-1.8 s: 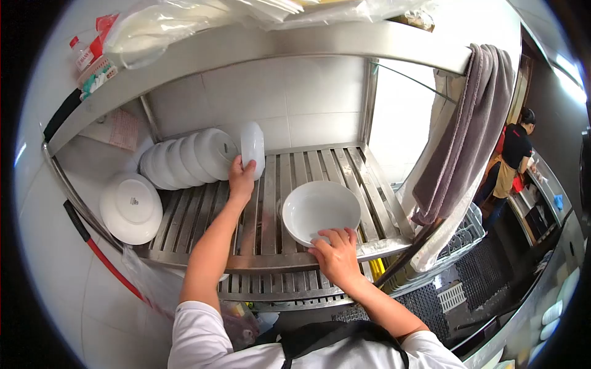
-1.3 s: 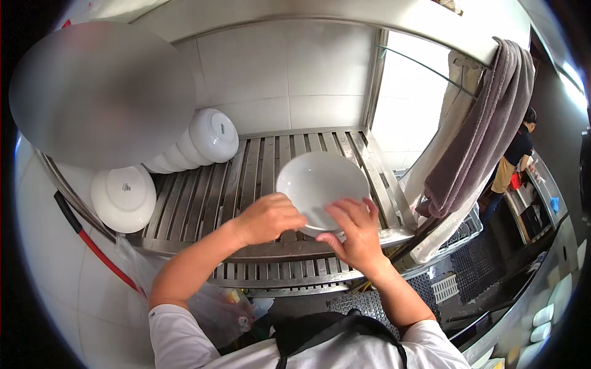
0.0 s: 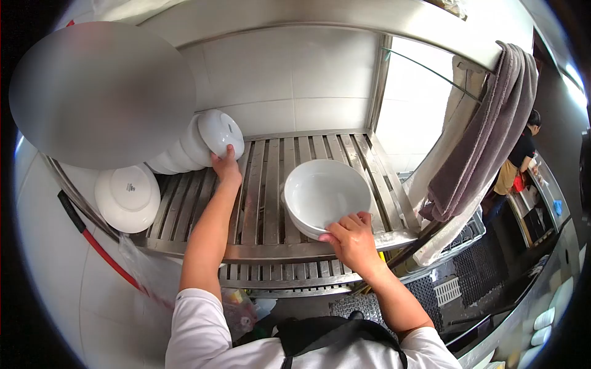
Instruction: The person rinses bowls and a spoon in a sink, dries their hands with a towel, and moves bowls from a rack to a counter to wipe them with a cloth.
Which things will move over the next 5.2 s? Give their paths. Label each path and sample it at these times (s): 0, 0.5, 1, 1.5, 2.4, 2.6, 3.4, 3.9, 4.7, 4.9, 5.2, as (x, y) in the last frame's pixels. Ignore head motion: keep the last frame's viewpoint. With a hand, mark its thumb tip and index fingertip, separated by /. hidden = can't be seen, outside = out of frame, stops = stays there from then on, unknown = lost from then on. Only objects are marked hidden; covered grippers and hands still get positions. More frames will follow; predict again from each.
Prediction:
large white bowl: (222, 136) (271, 137) (330, 187) (322, 223) stops
large white bowl: (196, 143) (196, 143) (196, 143) (199, 141) (214, 136) (244, 121) (331, 180) (324, 179) (329, 210) stops
large white bowl: (180, 154) (180, 154) (180, 154) (180, 154) (180, 154) (180, 154) (180, 154) (185, 145) (250, 103) (311, 127) (336, 169)
left hand: (229, 144)/(220, 143) (263, 173)/(262, 163) (303, 222)/(309, 215) (222, 151)/(207, 155) (223, 141)/(214, 139) (244, 150)/(238, 139) (295, 204)/(307, 183) (195, 149)/(185, 159) (237, 146)/(235, 130) (274, 168)/(276, 154) (305, 204)/(320, 188)
right hand: (323, 238)/(332, 233) (335, 224)/(353, 197) (332, 235)/(342, 222) (330, 235)/(342, 225) (332, 236)/(343, 225) (331, 237)/(343, 205) (332, 226)/(341, 212) (329, 215)/(341, 212) (332, 218)/(346, 207) (357, 212)/(379, 187) (378, 210)/(395, 184)

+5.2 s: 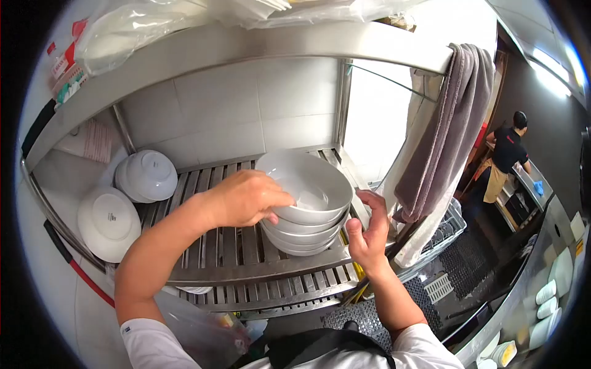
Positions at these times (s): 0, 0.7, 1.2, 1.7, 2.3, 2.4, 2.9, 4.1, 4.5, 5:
shallow white bowl: (152, 175) (152, 175) (149, 177) (151, 174) (197, 202) (205, 206) (205, 211) (217, 236) stops
shallow white bowl: (129, 178) (129, 178) (129, 178) (129, 178) (129, 178) (129, 178) (129, 178) (139, 169) (170, 201) (184, 210)
left hand: (278, 221)/(289, 204) (201, 173)/(179, 165) (155, 181)/(143, 195) (151, 180)/(145, 178) (201, 230)/(201, 230) (205, 235)/(206, 236) (199, 234)/(194, 220) (143, 177)/(140, 176) (191, 226)/(186, 220) (204, 233)/(202, 229)
right hand: (346, 219)/(361, 193) (349, 215)/(336, 195) (359, 229)/(350, 192) (367, 288)/(358, 270) (369, 314)/(367, 325) (368, 314)/(367, 324) (365, 314)/(366, 326) (370, 322)/(370, 332) (366, 315)/(364, 322) (363, 319)/(361, 329)

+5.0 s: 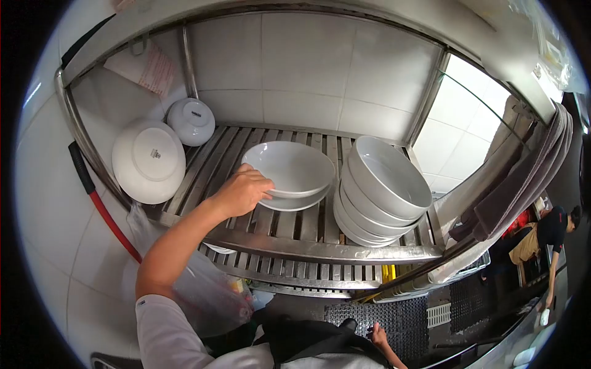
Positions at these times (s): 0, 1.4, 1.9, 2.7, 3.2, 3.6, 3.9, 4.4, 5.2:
large white bowl: (364, 243) (364, 243) (364, 243) (364, 243) (364, 243) (364, 243) (364, 243) (360, 244) (366, 226)
large white bowl: (367, 237) (367, 237) (367, 237) (367, 237) (367, 237) (367, 237) (367, 237) (362, 238) (369, 219)
large white bowl: (371, 229) (371, 229) (371, 229) (371, 229) (371, 229) (371, 229) (371, 229) (366, 231) (375, 210)
large white bowl: (378, 217) (378, 217) (378, 217) (378, 217) (378, 217) (378, 217) (378, 217) (371, 221) (381, 198)
large white bowl: (391, 177) (391, 177) (391, 177) (391, 177) (391, 177) (391, 177) (391, 177) (387, 179) (396, 146)
shallow white bowl: (288, 169) (317, 203) stops
small white bowl: (191, 122) (195, 116) (252, 110) (296, 165) (295, 169) (290, 169) stops
left hand: (269, 197)/(268, 192) (210, 116)/(194, 121) (244, 136)/(234, 120) (283, 196)/(285, 180) (279, 199)/(286, 194) (297, 215)/(297, 184) (335, 213)/(330, 181) (349, 186)/(345, 165) (370, 160)/(337, 111)
right hand: (376, 322)/(368, 331) (376, 336)/(371, 345) (375, 327)/(370, 335) (377, 338)/(369, 345) (376, 331)/(369, 337) (395, 318)/(382, 321) (460, 253)/(443, 228) (433, 197)/(407, 186) (447, 165)/(415, 150)

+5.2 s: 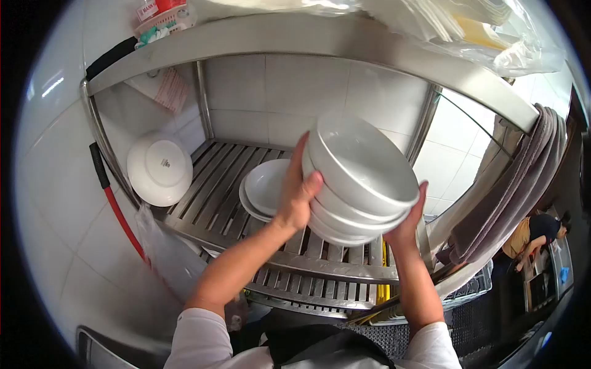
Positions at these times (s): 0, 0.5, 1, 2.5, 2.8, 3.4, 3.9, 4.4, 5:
large white bowl: (342, 242) (281, 205) (281, 208) hidden hidden hidden hidden hidden hidden
large white bowl: (344, 235) (282, 196) (281, 201) hidden hidden hidden hidden hidden hidden
large white bowl: (349, 227) (284, 184) (282, 190) (282, 241) hidden hidden hidden hidden hidden
large white bowl: (353, 216) (285, 170) (283, 178) (284, 229) hidden hidden hidden hidden hidden
large white bowl: (363, 166) (284, 135) (282, 142) (298, 170) (331, 229) (431, 341) (510, 362) hidden hidden
shallow white bowl: (251, 210) (251, 210) (251, 210) (253, 232) hidden hidden hidden hidden hidden
shallow white bowl: (253, 206) (253, 206) (253, 206) (256, 229) hidden hidden hidden hidden hidden
left hand: (321, 177)/(308, 135) (235, 144)/(251, 131) (236, 151)/(252, 138) (244, 173)/(265, 175) (280, 226)/(292, 219) (429, 307)/(433, 312) (518, 321)/(511, 331) (539, 322)/(533, 334) (563, 279)/(556, 292)
right hand: (424, 185)/(393, 171) (340, 143)/(318, 138) (332, 151)/(318, 147) (356, 194)/(338, 185) (403, 268)/(376, 247) outside/(451, 359) unknown

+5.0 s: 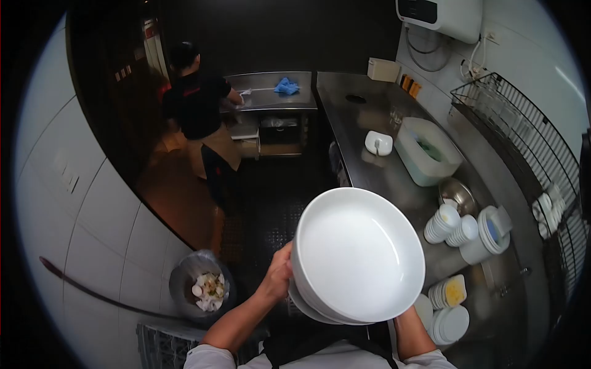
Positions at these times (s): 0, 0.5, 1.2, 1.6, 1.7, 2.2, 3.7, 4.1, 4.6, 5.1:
large white bowl: (359, 256) (309, 132) (302, 81) (302, 81) (302, 78) (297, 78) (278, 81) (279, 78) (287, 72) (288, 70)
blue cloth: (286, 87) (286, 87) (286, 87) (286, 87) (286, 87) (286, 87) (286, 85) (301, 89) (307, 83) (309, 86)
left hand: (290, 260)/(312, 241) (275, 146)/(282, 150) (280, 81)/(289, 90) (292, 88)/(293, 93) (293, 87)/(294, 92) (285, 85)/(286, 92) (270, 85)/(271, 93) (278, 84)/(280, 90) (277, 84)/(277, 87) (276, 81)/(271, 84)
right hand: (412, 261)/(382, 252) (355, 135)/(335, 136) (332, 98)/(323, 102) (324, 85)/(317, 91) (322, 80)/(315, 86) (315, 81)/(309, 88) (287, 86)/(287, 83) (305, 83)/(306, 84) (308, 78)/(307, 79) (314, 80)/(313, 81)

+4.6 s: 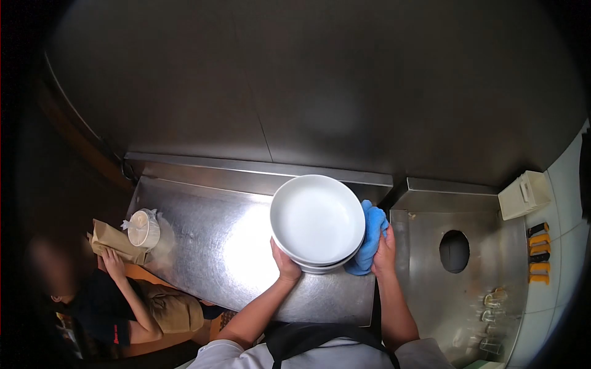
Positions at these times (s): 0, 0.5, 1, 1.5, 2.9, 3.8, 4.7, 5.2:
large white bowl: (317, 220) (320, 214) (320, 214) (320, 214) (321, 219) (201, 193) (247, 281) (257, 279)
blue cloth: (370, 235) (373, 249) (402, 251) (416, 256) (414, 289) (205, 269) (275, 310) (241, 288)
left hand: (282, 250)/(285, 232) (277, 248)/(266, 231) (257, 324)/(257, 325) (266, 321)/(264, 320) (287, 260)/(284, 242) (222, 298)/(206, 276) (251, 317)/(248, 317) (253, 319)/(248, 312)
right hand: (379, 227)/(376, 220) (393, 241)/(388, 229) (421, 245)/(409, 234) (436, 246)/(424, 234) (443, 284)/(432, 270) (193, 309)/(186, 254) (274, 312)/(270, 297) (241, 296)/(223, 282)

